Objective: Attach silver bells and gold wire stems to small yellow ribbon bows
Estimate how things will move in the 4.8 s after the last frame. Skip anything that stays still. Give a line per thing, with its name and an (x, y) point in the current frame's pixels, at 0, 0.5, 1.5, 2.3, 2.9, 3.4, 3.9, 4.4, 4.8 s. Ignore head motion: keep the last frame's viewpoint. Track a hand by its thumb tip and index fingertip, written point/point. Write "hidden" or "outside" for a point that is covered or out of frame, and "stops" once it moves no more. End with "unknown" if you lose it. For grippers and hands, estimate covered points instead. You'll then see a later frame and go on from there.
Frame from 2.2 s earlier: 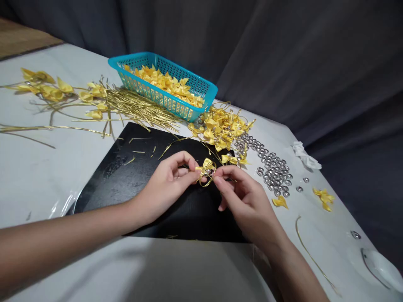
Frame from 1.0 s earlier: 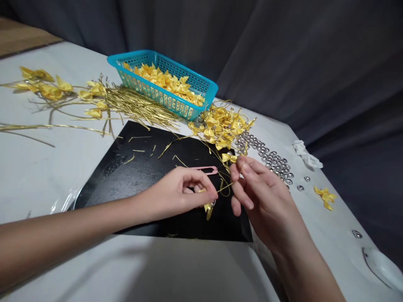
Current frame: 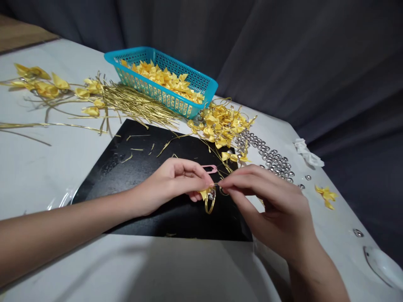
yellow ribbon bow with silver bell and gold wire: (208, 195) (208, 195) (208, 194) (210, 190) (211, 186) stops
left hand: (216, 184)/(214, 189) (215, 184)/(213, 189) (214, 183)/(213, 187) (213, 183)/(211, 187) (215, 177)/(211, 182) (214, 173)/(211, 178) (217, 176)/(215, 179) stops
right hand: (233, 185)/(222, 191) (234, 187)/(221, 192) (223, 185)/(213, 186) (223, 182)/(217, 185) (223, 181)/(219, 184) (225, 180)/(218, 183) (224, 179)/(217, 180) stops

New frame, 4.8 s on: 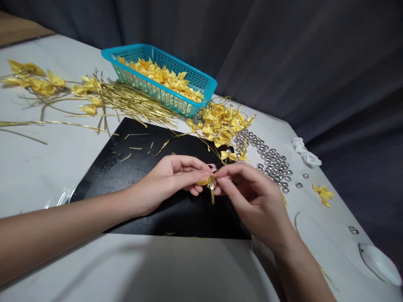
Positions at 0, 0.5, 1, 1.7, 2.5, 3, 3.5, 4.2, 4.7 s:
yellow ribbon bow with silver bell and gold wire: (210, 183) (210, 185) (210, 188) (205, 189) (208, 190) (209, 190) (209, 195) (210, 179) (208, 176)
left hand: (215, 174)/(214, 177) (216, 177)/(215, 179) (215, 180)/(212, 180) (214, 179)/(212, 182) (217, 181)/(213, 186) (219, 182)/(215, 187) (215, 190)/(219, 192) (211, 178)/(216, 170) (210, 176)/(210, 171)
right hand: (219, 178)/(216, 179) (220, 177)/(215, 177) (219, 181)/(209, 177) (213, 180)/(206, 173) (235, 168)/(234, 171) (242, 164)/(241, 167) (240, 160)/(236, 166) (224, 175)/(218, 174) (226, 178)/(214, 178)

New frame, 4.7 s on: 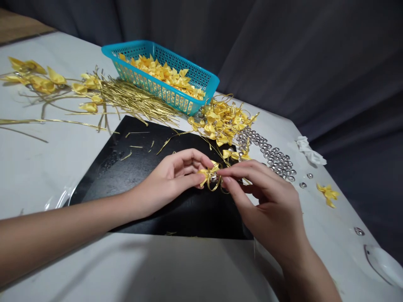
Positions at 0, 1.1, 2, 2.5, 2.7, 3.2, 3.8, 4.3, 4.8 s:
yellow ribbon bow with silver bell and gold wire: (211, 176) (212, 179) (212, 187) (211, 185) stops
left hand: (213, 176)/(213, 170) (213, 180)/(212, 174) (219, 177)/(218, 183) (219, 175)/(216, 181) stops
right hand: (229, 177)/(217, 177) (227, 176)/(219, 177) (224, 176)/(219, 177) (221, 176)/(219, 178) stops

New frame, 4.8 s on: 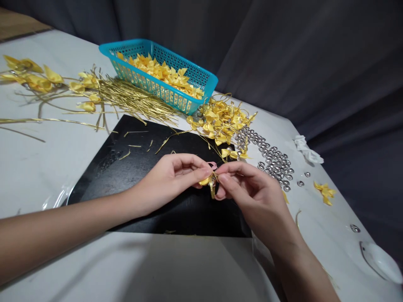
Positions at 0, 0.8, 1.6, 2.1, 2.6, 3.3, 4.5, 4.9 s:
yellow ribbon bow with silver bell and gold wire: (210, 181) (208, 184) (208, 188) (209, 189) (208, 184) (207, 180) (206, 186) (207, 189)
right hand: (218, 173)/(216, 174) (219, 181)/(207, 175) (212, 176)/(209, 172) (216, 173)/(214, 175) (220, 172)/(220, 170) (218, 176)/(211, 172) (213, 176)/(210, 173) (216, 180)/(207, 178)

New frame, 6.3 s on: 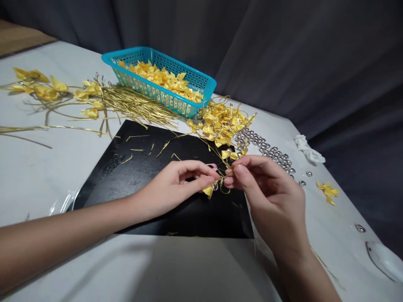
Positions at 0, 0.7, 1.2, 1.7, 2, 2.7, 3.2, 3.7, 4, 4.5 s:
left hand: (219, 179)/(222, 180) (217, 179)/(220, 179) (213, 180)/(219, 189) (214, 182)/(215, 198) (215, 181)/(213, 199) (216, 187)/(213, 194) (216, 188)/(214, 195) (213, 184)/(213, 190) (213, 184)/(213, 190) (215, 183)/(215, 185)
right hand: (235, 166)/(235, 169) (232, 163)/(233, 164) (230, 166)/(234, 167) (231, 166)/(237, 166) (237, 165)/(240, 167) (230, 179)/(225, 174) (222, 183)/(214, 186) (224, 187)/(218, 191) (224, 186)/(218, 189) (222, 185)/(211, 184)

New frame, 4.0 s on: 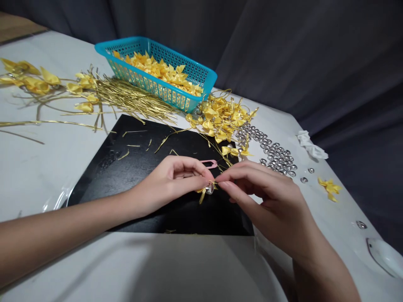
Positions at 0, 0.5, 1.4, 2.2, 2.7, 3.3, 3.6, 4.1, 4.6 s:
left hand: (213, 181)/(213, 187) (216, 180)/(215, 182) (217, 175)/(215, 185) (210, 180)/(209, 191) (211, 186)/(212, 195) (212, 189)/(215, 196) (212, 194)/(213, 195) (209, 185)/(212, 184) (210, 178)/(212, 182)
right hand: (224, 183)/(219, 186) (223, 181)/(211, 181) (215, 179)/(215, 175) (214, 178)/(209, 179) (232, 167)/(229, 169) (248, 159)/(247, 163) (240, 157)/(238, 163) (226, 170)/(223, 170) (228, 182)/(212, 183)

